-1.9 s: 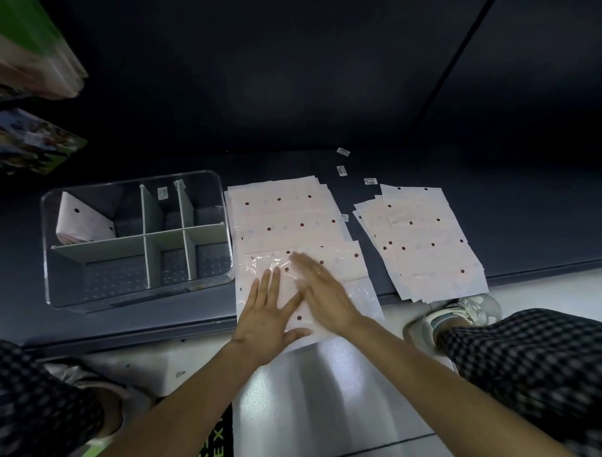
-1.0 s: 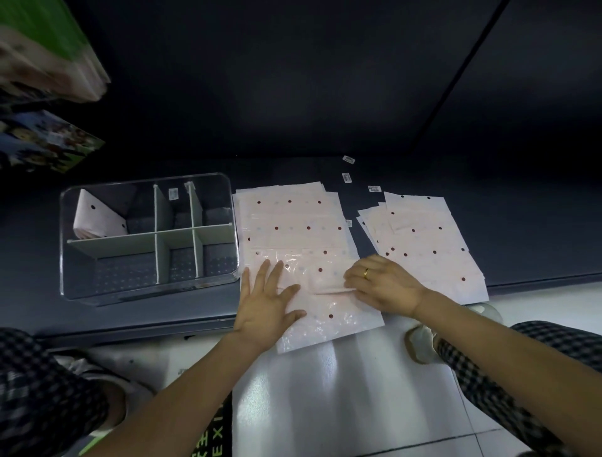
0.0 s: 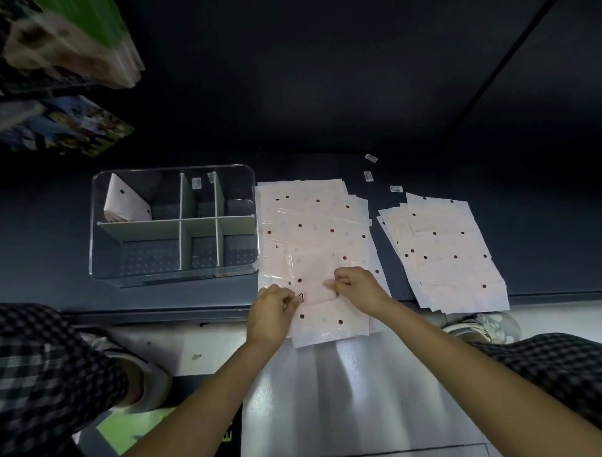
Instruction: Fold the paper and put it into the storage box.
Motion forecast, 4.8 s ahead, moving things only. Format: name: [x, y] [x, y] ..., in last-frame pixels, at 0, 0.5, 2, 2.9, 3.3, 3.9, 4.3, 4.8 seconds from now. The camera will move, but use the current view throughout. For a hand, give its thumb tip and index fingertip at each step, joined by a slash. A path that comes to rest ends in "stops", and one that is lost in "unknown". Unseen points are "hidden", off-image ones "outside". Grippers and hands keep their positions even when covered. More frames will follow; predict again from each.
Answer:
pink polka-dot sheet: [311, 277] [307, 276] [252, 224] [127, 199] [118, 200] [125, 203] stops
left hand: [296, 294]/[294, 299] [318, 332]/[319, 287] [234, 229]/[236, 230] [113, 220]/[102, 195] [113, 223]/[109, 205] [224, 241]/[231, 229] [278, 331]/[288, 299] [276, 316]/[281, 304]
right hand: [325, 282]/[347, 289] [319, 272]/[332, 284] [270, 206]/[261, 208] [118, 188]/[134, 198] [124, 195]/[127, 208] [328, 283]/[325, 265] [350, 332]/[344, 293] [357, 311]/[347, 309]

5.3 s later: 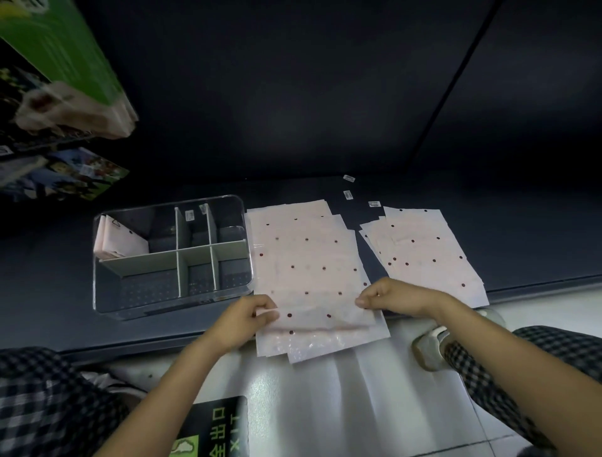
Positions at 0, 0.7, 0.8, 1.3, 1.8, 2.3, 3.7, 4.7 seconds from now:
pink polka-dot sheet: [309, 275] [315, 299] [314, 299] [312, 300] [319, 283] [316, 280] [317, 295] [305, 284]
left hand: [277, 312]/[277, 320] [309, 363]/[314, 330] [307, 371]/[312, 332] [301, 348]/[305, 322] [288, 288]/[291, 268] [325, 318]/[324, 281] [319, 315]/[315, 291] [316, 327]/[311, 291]
right hand: [354, 302]/[372, 313] [358, 262]/[355, 272] [362, 262]/[359, 265] [363, 347]/[341, 317] [355, 276]/[358, 282] [347, 263]/[358, 261] [342, 317]/[341, 312] [314, 277]/[331, 288]

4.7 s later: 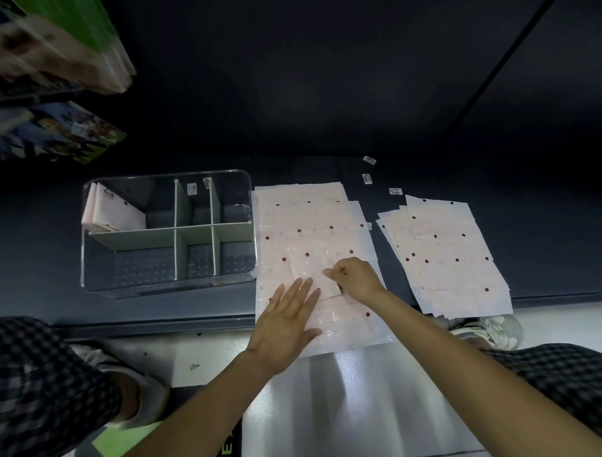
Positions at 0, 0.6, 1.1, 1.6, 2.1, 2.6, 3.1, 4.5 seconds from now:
pink polka-dot sheet: [313, 275] [311, 286] [312, 287] [296, 255] [152, 191] [118, 201] [129, 209] [129, 209]
pink polka-dot sheet: hidden hidden hidden [324, 276] [324, 276] [324, 276] [324, 276] [334, 263]
left hand: [322, 323]/[320, 284] [300, 324]/[304, 299] [302, 316]/[301, 281] [271, 253]/[274, 263] [112, 224]/[102, 206] [88, 217]/[88, 202] [101, 223]/[102, 210] [286, 252]/[286, 229]
right hand: [323, 268]/[342, 282] [338, 313]/[326, 299] [329, 299]/[322, 283] [319, 235]/[308, 236] [159, 178]/[167, 183] [102, 198]/[116, 207] [172, 218]/[164, 212] [357, 244]/[372, 250]

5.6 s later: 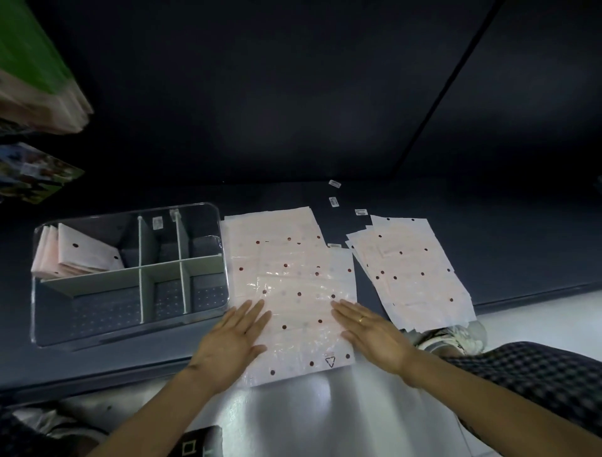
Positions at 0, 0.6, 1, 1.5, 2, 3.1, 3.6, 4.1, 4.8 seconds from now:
pink polka-dot sheet: [296, 297] [295, 295] [298, 305] [290, 299] [291, 305] [293, 327] [283, 311] [281, 307] [282, 317]
left hand: [269, 342]/[271, 303] [273, 332]/[268, 308] [266, 316]/[276, 291] [294, 349]/[290, 307] [290, 359]/[291, 317] [282, 373]/[297, 334] [270, 336]/[267, 336] [290, 372]/[283, 323] [275, 372]/[271, 335]
right hand: [343, 337]/[335, 314] [328, 316]/[318, 296] [327, 293]/[319, 293] [318, 278]/[313, 269] [319, 306]/[320, 278] [330, 396]/[309, 348] [295, 316]/[309, 325] [287, 300]/[300, 309] [301, 344]/[298, 331]

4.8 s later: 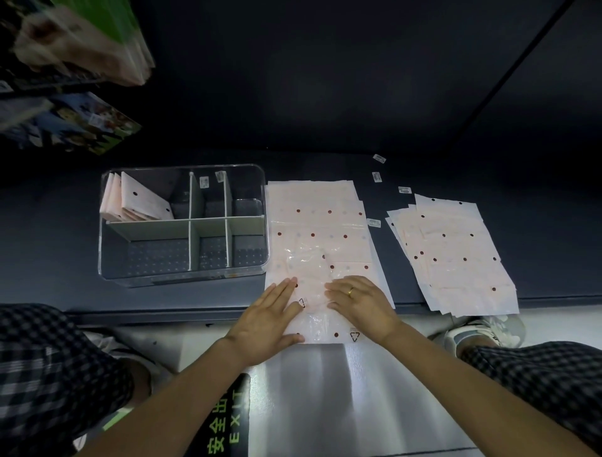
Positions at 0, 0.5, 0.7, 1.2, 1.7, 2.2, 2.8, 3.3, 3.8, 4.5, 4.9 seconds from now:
pink polka-dot sheet: [312, 285] [314, 271] [313, 257] [312, 237] [186, 195] [166, 197] [177, 198] stops
pink polka-dot sheet: hidden hidden [322, 270] [322, 270] [322, 270] [322, 270] [322, 270] [325, 277] [330, 289] [324, 261] [324, 269]
left hand: [307, 332]/[305, 299] [302, 295]/[301, 269] [293, 262]/[295, 255] [287, 235]/[285, 240] [122, 212]/[115, 199] [125, 209]/[121, 201] [199, 209]/[200, 202] [304, 347]/[314, 300] [306, 309]/[323, 272] [328, 305]/[324, 266] [328, 312]/[321, 271]
right hand: [332, 311]/[330, 299] [334, 275]/[332, 273] [328, 252]/[323, 248] [303, 230]/[311, 239] [167, 178]/[163, 165] [119, 179]/[129, 197] [311, 242]/[310, 231] [367, 307]/[368, 283] [378, 265]/[373, 270] [356, 215]/[358, 218] [333, 297]/[323, 273]

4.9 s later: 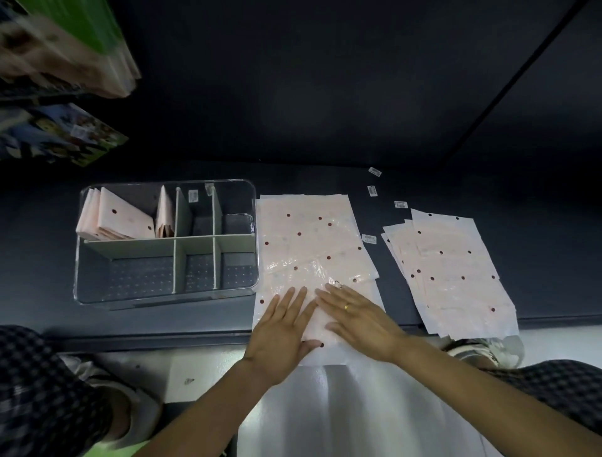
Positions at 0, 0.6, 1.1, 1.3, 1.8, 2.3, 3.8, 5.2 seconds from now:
left hand: [321, 336]/[314, 292] [294, 342]/[284, 305] [307, 324]/[303, 284] [311, 320]/[311, 291] [322, 339]/[318, 295] [324, 347]/[326, 305] [313, 324]/[310, 299] [314, 332]/[312, 298]
right hand: [326, 320]/[316, 293] [349, 305]/[343, 291] [368, 299]/[348, 293] [356, 288]/[343, 283] [334, 269]/[328, 257] [356, 305]/[355, 277] [335, 291]/[342, 306] [351, 309]/[345, 303]

